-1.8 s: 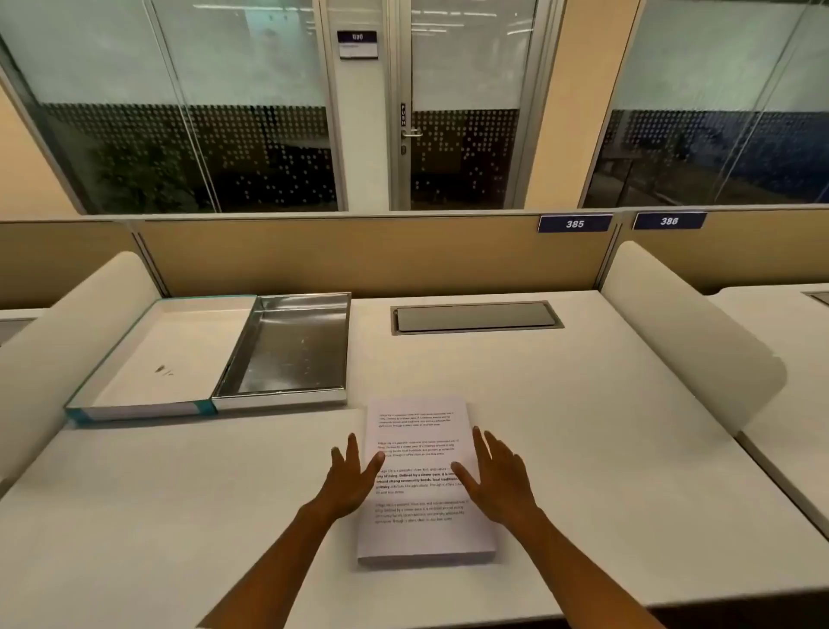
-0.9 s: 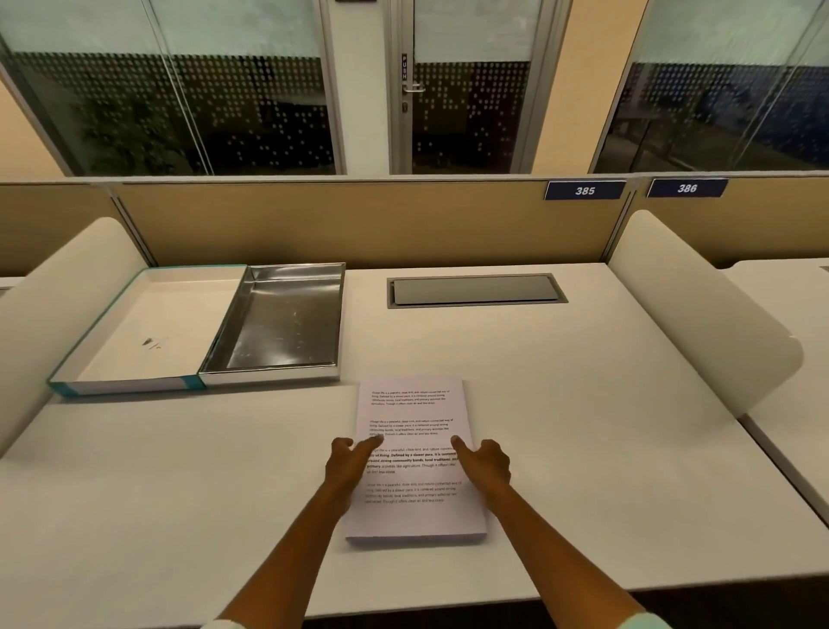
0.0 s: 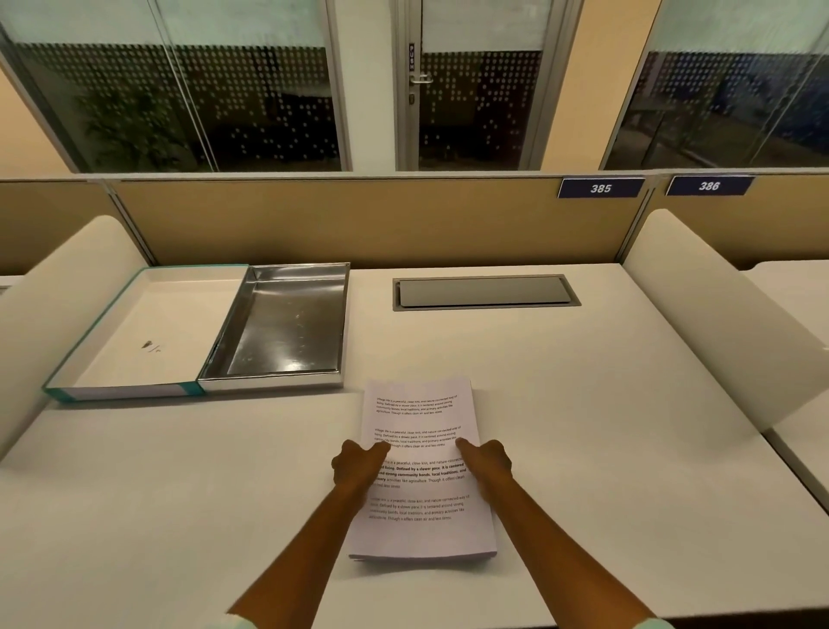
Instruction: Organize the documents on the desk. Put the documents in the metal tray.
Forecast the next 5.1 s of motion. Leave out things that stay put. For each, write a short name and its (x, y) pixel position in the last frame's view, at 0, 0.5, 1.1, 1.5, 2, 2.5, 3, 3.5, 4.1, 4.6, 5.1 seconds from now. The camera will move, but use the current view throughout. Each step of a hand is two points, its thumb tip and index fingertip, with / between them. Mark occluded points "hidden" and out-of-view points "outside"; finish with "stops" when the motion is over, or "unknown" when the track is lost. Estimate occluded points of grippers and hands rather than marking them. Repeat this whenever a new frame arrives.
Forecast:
stack of printed papers: (421, 464) (420, 463) (424, 466) (433, 416) (432, 419) (431, 430) (431, 426) (432, 418) (420, 421) (372, 374) (289, 327)
left hand: (387, 445)/(364, 452) (387, 450)/(369, 449) (378, 464)/(373, 456) (386, 416)/(376, 400) (375, 438)/(373, 421) (370, 409)/(370, 386) (365, 434)/(372, 411) (366, 430)/(369, 408) (361, 425)/(360, 417) (317, 376)/(320, 372) (245, 327)/(247, 327)
right hand: (459, 440)/(468, 455) (463, 448)/(467, 454) (467, 450)/(469, 454) (484, 407)/(488, 398) (487, 432)/(493, 418) (488, 423)/(493, 398) (489, 444)/(492, 420) (496, 436)/(493, 422) (481, 417)/(473, 407) (427, 372)/(422, 368) (339, 325)/(334, 324)

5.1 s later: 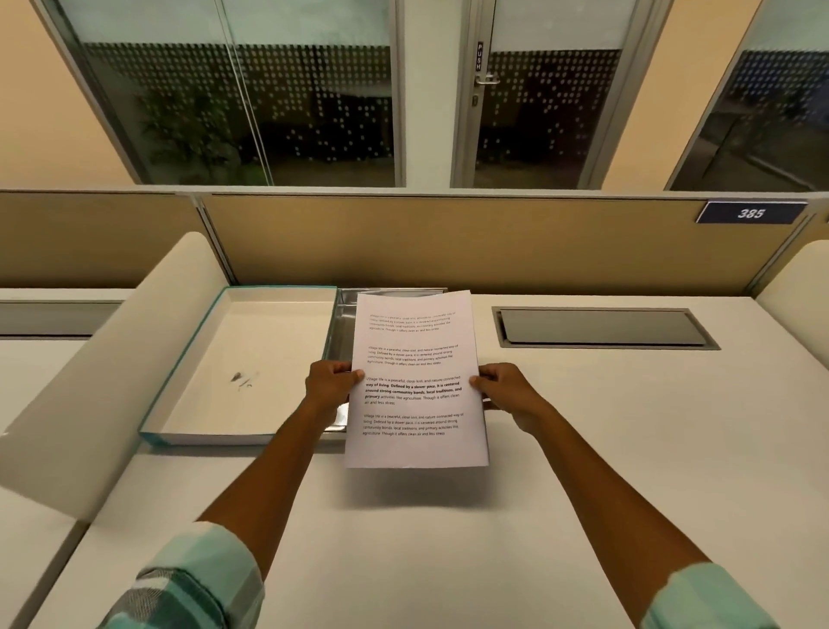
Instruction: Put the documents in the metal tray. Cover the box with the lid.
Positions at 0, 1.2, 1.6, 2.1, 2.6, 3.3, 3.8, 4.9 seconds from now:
stack of printed papers: (414, 377) (386, 354) stops
teal and white box lid: (249, 364) (249, 364) (249, 364) (249, 364) (249, 364) (249, 364) (249, 364) (236, 338)
left hand: (363, 374)/(361, 372) (346, 341)/(340, 343) (351, 349)/(343, 343) (352, 335)/(342, 334) (348, 326)/(354, 331) (262, 348)/(259, 341) (184, 420)/(182, 418) (241, 393)/(222, 389)
right hand: (471, 377)/(464, 374) (426, 350)/(436, 351) (422, 349)/(431, 350) (417, 348)/(430, 357) (418, 343)/(423, 356) (378, 342)/(390, 321) (273, 425)/(276, 396) (252, 389)/(261, 384)

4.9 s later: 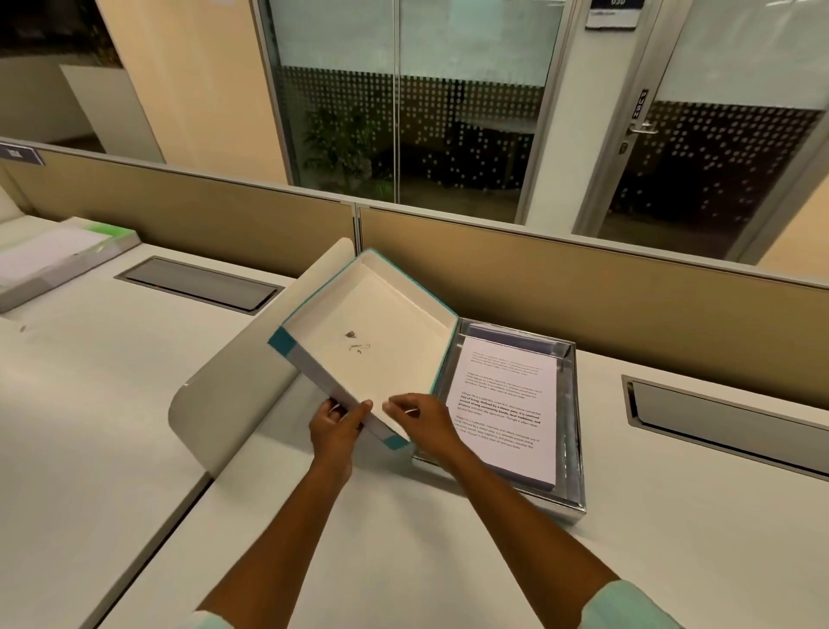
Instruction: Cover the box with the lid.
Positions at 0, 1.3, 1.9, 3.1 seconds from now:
teal and white box lid: (364, 345) (510, 390) (507, 402) (504, 407)
left hand: (369, 405)/(350, 394) (479, 473)/(460, 424) (433, 429)/(426, 411) (474, 410)/(462, 387)
right hand: (382, 405)/(387, 402) (582, 425)/(587, 438) (585, 449)/(575, 469) (529, 420)/(553, 407)

